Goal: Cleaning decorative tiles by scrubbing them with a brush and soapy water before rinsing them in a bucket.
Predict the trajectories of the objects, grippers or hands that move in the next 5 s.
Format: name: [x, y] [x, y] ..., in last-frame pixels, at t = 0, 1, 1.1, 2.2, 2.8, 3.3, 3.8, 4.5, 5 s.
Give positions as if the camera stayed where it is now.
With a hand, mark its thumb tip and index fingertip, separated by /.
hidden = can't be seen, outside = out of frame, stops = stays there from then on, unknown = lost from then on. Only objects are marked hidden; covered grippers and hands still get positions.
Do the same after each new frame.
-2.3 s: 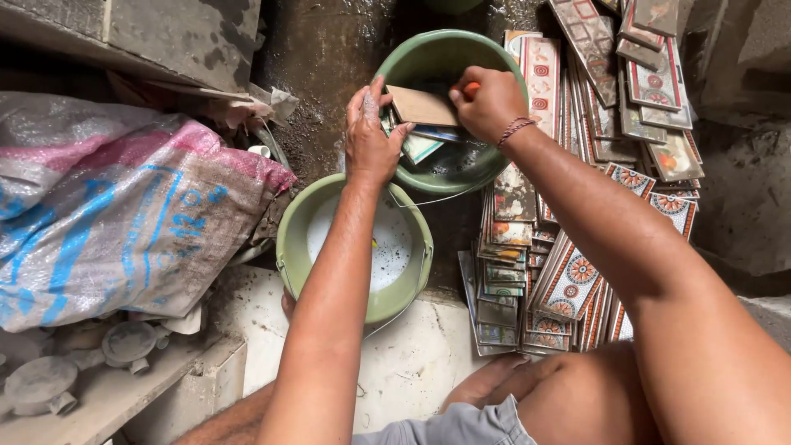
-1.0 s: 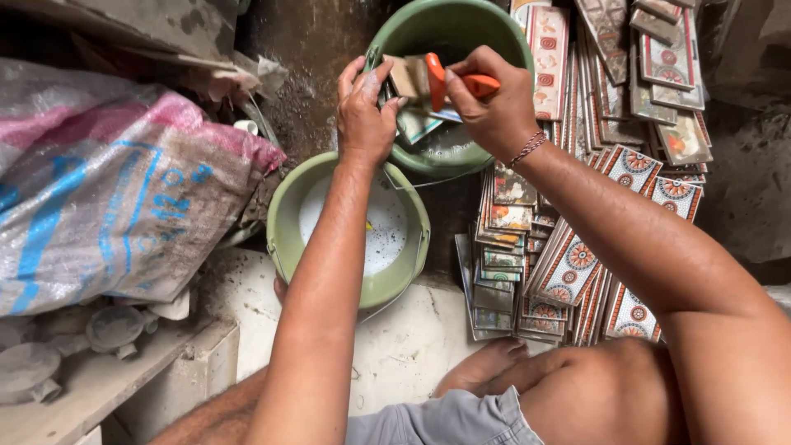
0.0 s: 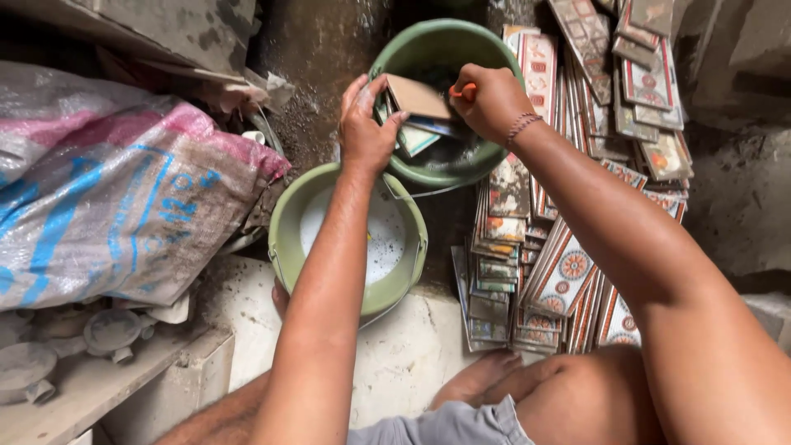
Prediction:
orange-handled paintbrush: [462, 91] [420, 104] [436, 111] [439, 128] [452, 89] [475, 90] [485, 94] [486, 91] [440, 56]
blue tile with red flowers: [420, 99] [418, 99] [421, 102] [419, 111] [428, 120] [432, 125] [441, 128] [411, 87] [444, 92]
left hand: [402, 115]/[383, 76] [389, 122]/[383, 85] [404, 123]/[387, 86] [383, 91]/[384, 116] [407, 125]/[395, 119] [413, 131]/[401, 125] [424, 140]/[410, 127] [380, 122]/[370, 111] [442, 121]/[439, 103]
right hand: [457, 99]/[459, 95] [448, 114]/[433, 99] [464, 118]/[464, 112] [466, 139]/[457, 126] [458, 94]/[453, 93] [485, 85]/[489, 81] [478, 85]/[488, 87] [484, 83]/[488, 73] [471, 79]/[466, 56]

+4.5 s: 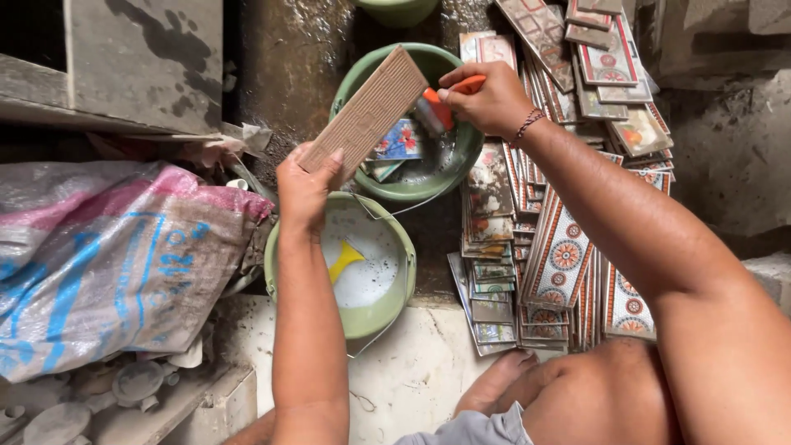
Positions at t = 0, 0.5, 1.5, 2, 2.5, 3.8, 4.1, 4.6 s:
orange-handled paintbrush: [441, 104] [379, 84] [444, 100] [445, 114] [448, 133] [436, 138] stops
blue tile with red flowers: [366, 115] [399, 114] [362, 153] [367, 153] [355, 70] [268, 79] [281, 101] [278, 43]
left hand: [341, 153]/[333, 144] [402, 140]/[397, 124] [334, 126]/[378, 115] [339, 128]/[379, 110] [321, 55]/[337, 53] [223, 76]/[247, 78] [235, 98]/[256, 103] [263, 43]/[273, 50]
right hand: [437, 97]/[440, 87] [413, 100]/[403, 81] [448, 86]/[457, 85] [447, 102]/[455, 101] [448, 135]/[452, 130] [445, 150]/[450, 141] stops

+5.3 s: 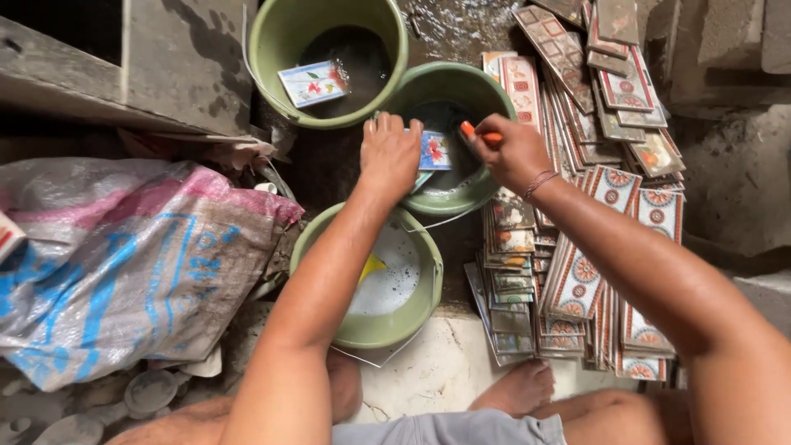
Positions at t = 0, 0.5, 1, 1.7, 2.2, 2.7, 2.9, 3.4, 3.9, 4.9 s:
orange-handled paintbrush: [473, 133] [425, 170] [451, 159] [453, 155] [427, 154] [416, 154] [451, 148] [451, 143] [453, 141] [420, 139]
blue tile with red flowers: [431, 151] [427, 148] [415, 151] [416, 150] [414, 143] [410, 135] [412, 143] [416, 143] [417, 145] [409, 146]
left hand: [409, 168]/[411, 126] [409, 168]/[406, 104] [404, 181]/[400, 105] [395, 175]/[394, 110] [393, 170]/[375, 118] [381, 165]/[374, 119] [380, 162]/[375, 119] [380, 168]/[375, 119] stops
right hand: [469, 139]/[473, 132] [430, 184]/[425, 176] [450, 176]/[452, 166] [454, 170]/[454, 164] [437, 174]/[436, 171] [426, 147]/[430, 152] [460, 138]/[461, 144] [449, 142]/[451, 147] [450, 147]/[452, 147] [430, 132]/[428, 134]

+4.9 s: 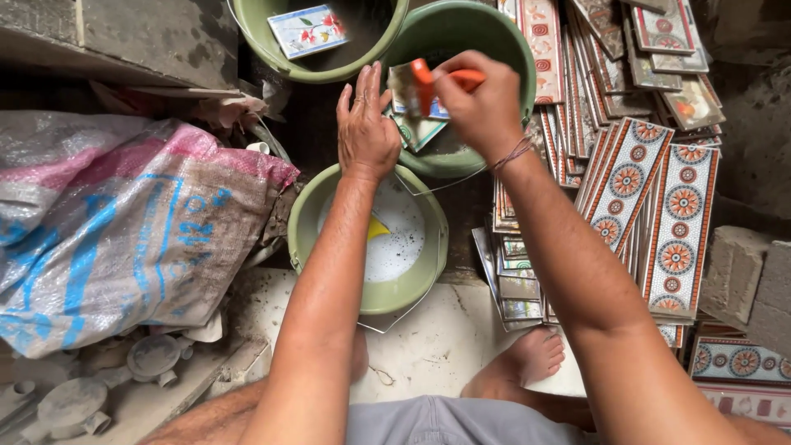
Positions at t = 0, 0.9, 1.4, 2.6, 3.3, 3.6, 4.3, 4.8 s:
orange-handled paintbrush: [426, 83] [425, 92] [450, 99] [456, 118] [440, 84] [415, 73] [431, 59] [500, 71]
blue tile with red flowers: [415, 96] [408, 98] [415, 92] [423, 97] [421, 98] [418, 98] [420, 96] [444, 96]
left hand: [381, 123]/[376, 66] [387, 110]/[380, 70] [382, 121]/[381, 66] [394, 108]/[376, 69] [387, 128]/[377, 71] [392, 126]/[379, 68] [391, 124]/[379, 71] [423, 107]/[412, 54]
right hand: [439, 75]/[436, 77] [431, 92]/[432, 101] [450, 111]/[451, 107] [466, 135]/[475, 139] [458, 103]/[456, 105] [437, 94]/[431, 89] [444, 78]/[443, 69] [511, 61]/[514, 66]

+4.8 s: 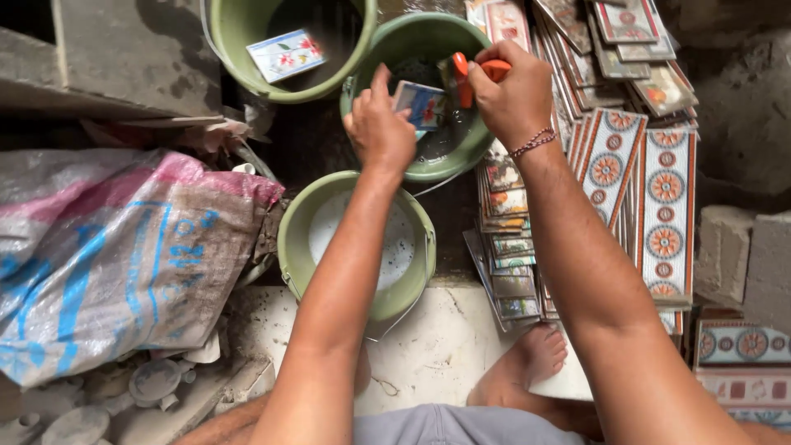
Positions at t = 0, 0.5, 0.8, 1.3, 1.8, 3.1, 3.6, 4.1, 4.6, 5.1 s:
orange-handled paintbrush: [465, 77] [448, 97] [465, 105] [476, 73] [413, 120] [434, 88] [431, 86] [417, 88] [424, 86] [435, 98]
blue tile with red flowers: [419, 105] [412, 116] [411, 115] [418, 101] [406, 102] [398, 111] stops
left hand: [400, 118]/[384, 68] [374, 139]/[384, 112] [385, 122]/[383, 113] [364, 143]/[379, 121] [375, 152]/[386, 136] [386, 149]/[360, 102] [386, 143]/[356, 94] [386, 145]/[348, 89] stops
right hand: [474, 66]/[477, 70] [462, 123]/[460, 114] [474, 129]/[473, 127] [475, 89]/[477, 88] [424, 147]/[424, 141] [439, 104]/[439, 97] [437, 103]/[436, 101] [431, 105]/[426, 92] [433, 105]/[425, 107] [442, 112]/[443, 109]

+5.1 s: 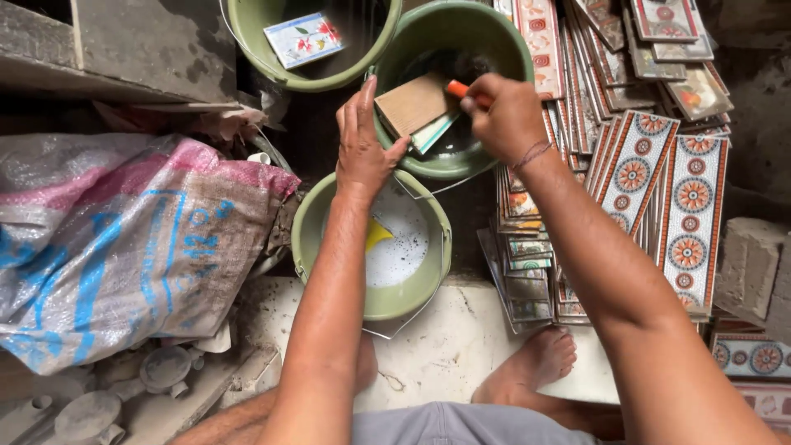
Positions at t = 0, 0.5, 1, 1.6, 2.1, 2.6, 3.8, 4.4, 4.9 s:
orange-handled paintbrush: [459, 90] [443, 108] [456, 82] [455, 73] [446, 130] [433, 115] [448, 109] [432, 110] [423, 123]
blue tile with red flowers: [413, 105] [410, 105] [415, 105] [417, 103] [413, 106] [412, 102] [425, 119] [420, 117] [437, 105]
left hand: [405, 138]/[371, 79] [406, 139]/[371, 79] [405, 140]/[374, 79] [404, 138]/[372, 79] [406, 142]/[368, 80] [403, 150]/[373, 80] [429, 155]/[398, 117] [429, 157]/[400, 117] [427, 145]/[403, 122]
right hand: [464, 105]/[466, 101] [451, 135]/[446, 133] [465, 96]/[455, 85] [462, 86]/[458, 86] [487, 137]/[469, 146] [468, 130]/[458, 131] [458, 112]/[457, 104] [452, 126]/[441, 121] [434, 142]/[433, 136]

